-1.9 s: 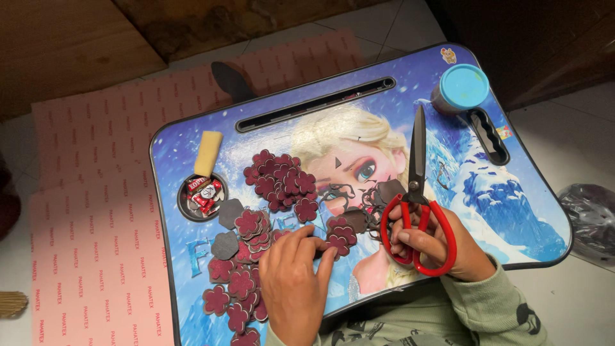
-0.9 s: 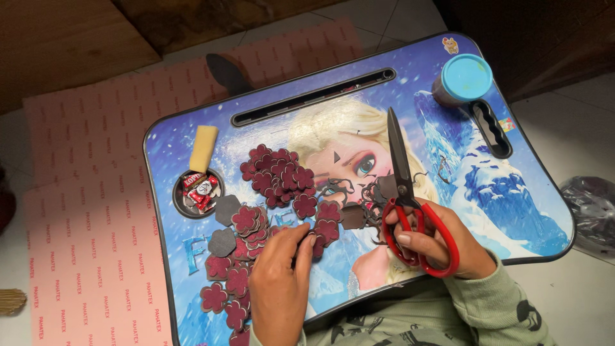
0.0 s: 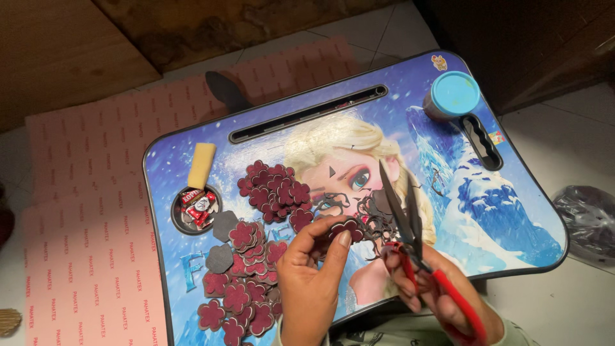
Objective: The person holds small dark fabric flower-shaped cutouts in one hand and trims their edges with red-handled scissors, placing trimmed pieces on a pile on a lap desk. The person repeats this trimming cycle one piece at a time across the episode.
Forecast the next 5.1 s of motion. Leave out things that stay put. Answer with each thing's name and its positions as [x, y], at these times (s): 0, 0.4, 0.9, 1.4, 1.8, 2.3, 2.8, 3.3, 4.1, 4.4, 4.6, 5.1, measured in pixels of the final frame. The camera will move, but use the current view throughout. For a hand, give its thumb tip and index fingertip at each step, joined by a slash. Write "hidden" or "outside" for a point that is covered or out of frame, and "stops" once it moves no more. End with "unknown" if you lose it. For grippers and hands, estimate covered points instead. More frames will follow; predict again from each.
red-handled scissors: [415, 252] [392, 276] [391, 271] [390, 268] [390, 268] [389, 270] [387, 274] [386, 278] [389, 281] [390, 282] stops
maroon fabric flower cutout: [345, 231] [350, 241] [362, 245] [362, 245] [362, 246] [361, 247] [355, 249] [351, 249] [357, 254] stops
left hand: [345, 238]/[342, 221] [356, 249]/[330, 217] [367, 252]/[342, 221] [366, 253]/[341, 223] [366, 254]/[343, 221] [364, 255]/[342, 223] [361, 255]/[340, 223] [357, 256]/[334, 220] [364, 261]/[340, 226] [364, 262]/[341, 226] [365, 261]/[341, 224] [360, 261]/[335, 222]
right hand: [456, 304]/[389, 254] [435, 334]/[382, 265] [427, 333]/[377, 257] [429, 328]/[375, 256] [437, 333]/[366, 259] [433, 332]/[371, 288] [432, 328]/[373, 304] [445, 334]/[387, 316] [450, 338]/[374, 306] [450, 343]/[376, 305] [449, 345]/[382, 314] [448, 337]/[394, 323]

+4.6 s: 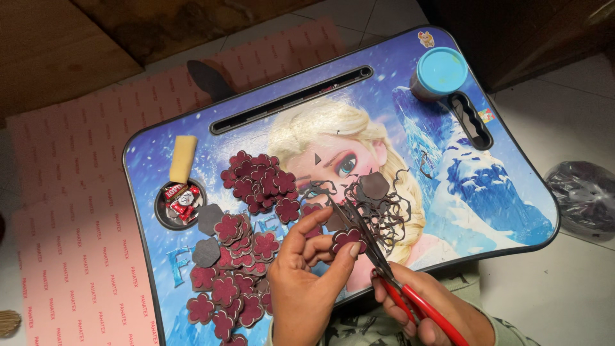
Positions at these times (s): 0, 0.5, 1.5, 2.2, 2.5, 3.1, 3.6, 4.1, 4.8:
maroon fabric flower cutout: [348, 242] [345, 242] [340, 241] [354, 247] [356, 246] [358, 249] [358, 246] [362, 252] [362, 256]
left hand: [354, 248]/[330, 212] [349, 249]/[323, 211] [343, 242]/[317, 208] [358, 251]/[339, 224] [361, 251]/[346, 231] [363, 250]/[350, 234] [364, 252]/[352, 235] [365, 257]/[355, 239] [367, 259]/[356, 242]
right hand: [437, 329]/[374, 299] [435, 320]/[386, 307] [435, 322]/[391, 309] [440, 320]/[368, 267] [432, 321]/[375, 299] [439, 323]/[365, 295] [427, 324]/[370, 297] [440, 328]/[367, 292] [452, 333]/[366, 270]

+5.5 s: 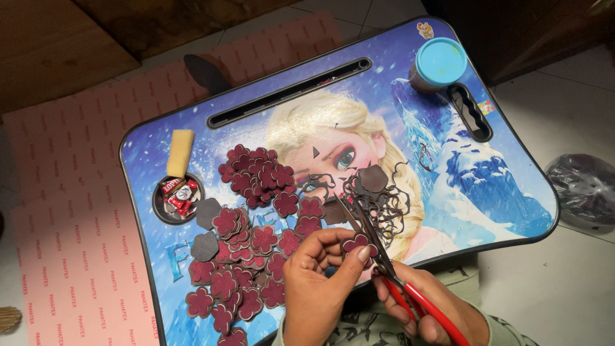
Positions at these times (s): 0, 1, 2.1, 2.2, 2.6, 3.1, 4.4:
red-handled scissors: [386, 267] [387, 271] [385, 272] [385, 271] [388, 271] [394, 269] [398, 273]
maroon fabric flower cutout: [358, 250] [350, 250] [341, 243] [343, 242] [355, 252] [361, 248] [355, 240]
left hand: [362, 252]/[354, 235] [350, 251]/[342, 232] [347, 243]/[329, 213] [351, 245]/[329, 213] [365, 256]/[343, 219] [370, 253]/[341, 206] [356, 243]/[331, 204]
right hand: [436, 321]/[375, 295] [441, 317]/[383, 303] [441, 319]/[384, 303] [440, 322]/[386, 304] [455, 332]/[371, 270] [462, 320]/[379, 285] [458, 310]/[397, 305]

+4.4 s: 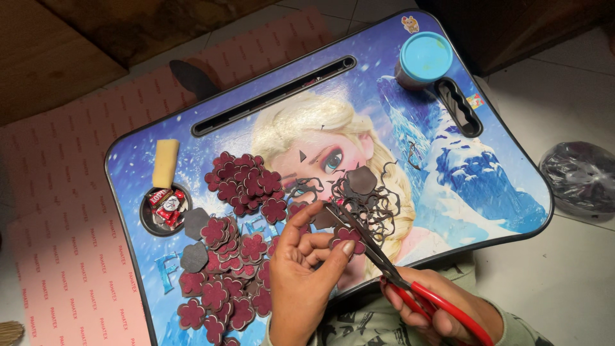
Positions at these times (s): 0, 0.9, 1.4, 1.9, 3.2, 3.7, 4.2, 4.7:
maroon fabric flower cutout: [347, 243] [345, 243] [360, 253] [363, 255] [365, 255] [366, 256] [363, 255] [354, 253]
left hand: [348, 247]/[322, 207] [345, 246]/[320, 209] [362, 255]/[342, 223] [366, 255]/[347, 224] [366, 253]/[346, 221] [368, 256]/[345, 221] [363, 256]/[341, 221] [354, 254]/[334, 221]
right hand: [450, 312]/[393, 306] [446, 322]/[393, 304] [447, 317]/[375, 300] [449, 321]/[376, 299] [452, 319]/[374, 294] [452, 317]/[374, 294] [454, 316]/[382, 302] [453, 319]/[386, 306]

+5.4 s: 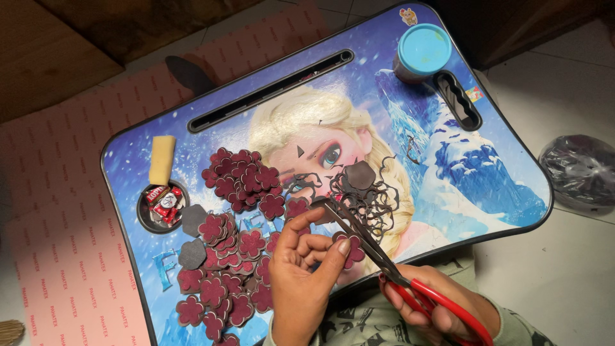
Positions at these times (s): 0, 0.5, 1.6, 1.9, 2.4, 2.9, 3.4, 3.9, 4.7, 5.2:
red-handled scissors: [391, 273] [388, 271] [390, 271] [390, 271] [390, 273] [391, 276] [391, 277] [392, 276] [385, 265] [384, 262]
maroon fabric flower cutout: [347, 248] [343, 243] [348, 250] [347, 249] [344, 247] [341, 246] [338, 245] [339, 245] [352, 244] [361, 247]
left hand: [344, 246]/[323, 214] [345, 241]/[318, 205] [359, 256]/[328, 206] [357, 254]/[326, 204] [350, 255]/[319, 203] [347, 253]/[315, 204] [342, 250]/[310, 202] [341, 248]/[312, 204] [354, 247]/[331, 211] [366, 250]/[342, 216]
right hand: [452, 308]/[390, 302] [442, 314]/[389, 301] [449, 315]/[375, 277] [447, 314]/[378, 285] [449, 313]/[390, 300] [453, 312]/[400, 304] [450, 320]/[401, 303] [446, 318]/[405, 305] [447, 310]/[383, 299] [447, 307]/[376, 295]

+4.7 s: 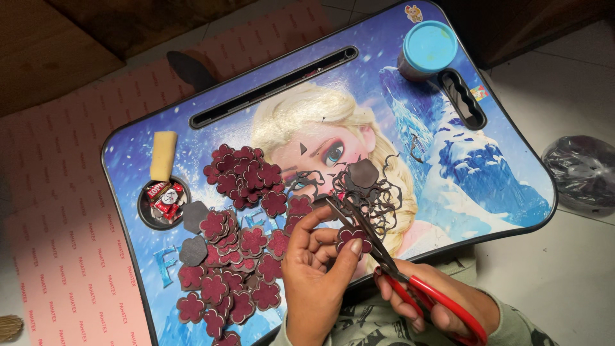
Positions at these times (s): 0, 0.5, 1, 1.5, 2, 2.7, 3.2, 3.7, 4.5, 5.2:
maroon fabric flower cutout: [354, 242] [362, 246] [361, 247] [358, 245] [360, 250] [360, 251] [355, 248] [350, 246] [341, 244] [353, 244]
left hand: [356, 245]/[332, 209] [368, 249]/[344, 214] [367, 249]/[343, 214] [363, 247]/[339, 213] [364, 250]/[334, 212] [365, 252]/[335, 209] [357, 250]/[329, 207] [353, 249]/[325, 206] [341, 240]/[311, 202] [360, 252]/[327, 204]
right hand: [450, 310]/[384, 298] [450, 307]/[377, 294] [448, 315]/[384, 298] [446, 311]/[386, 297] [445, 318]/[375, 294] [449, 315]/[383, 298] [454, 311]/[390, 299] [453, 308]/[397, 302] [452, 308]/[401, 303] [447, 314]/[384, 300]

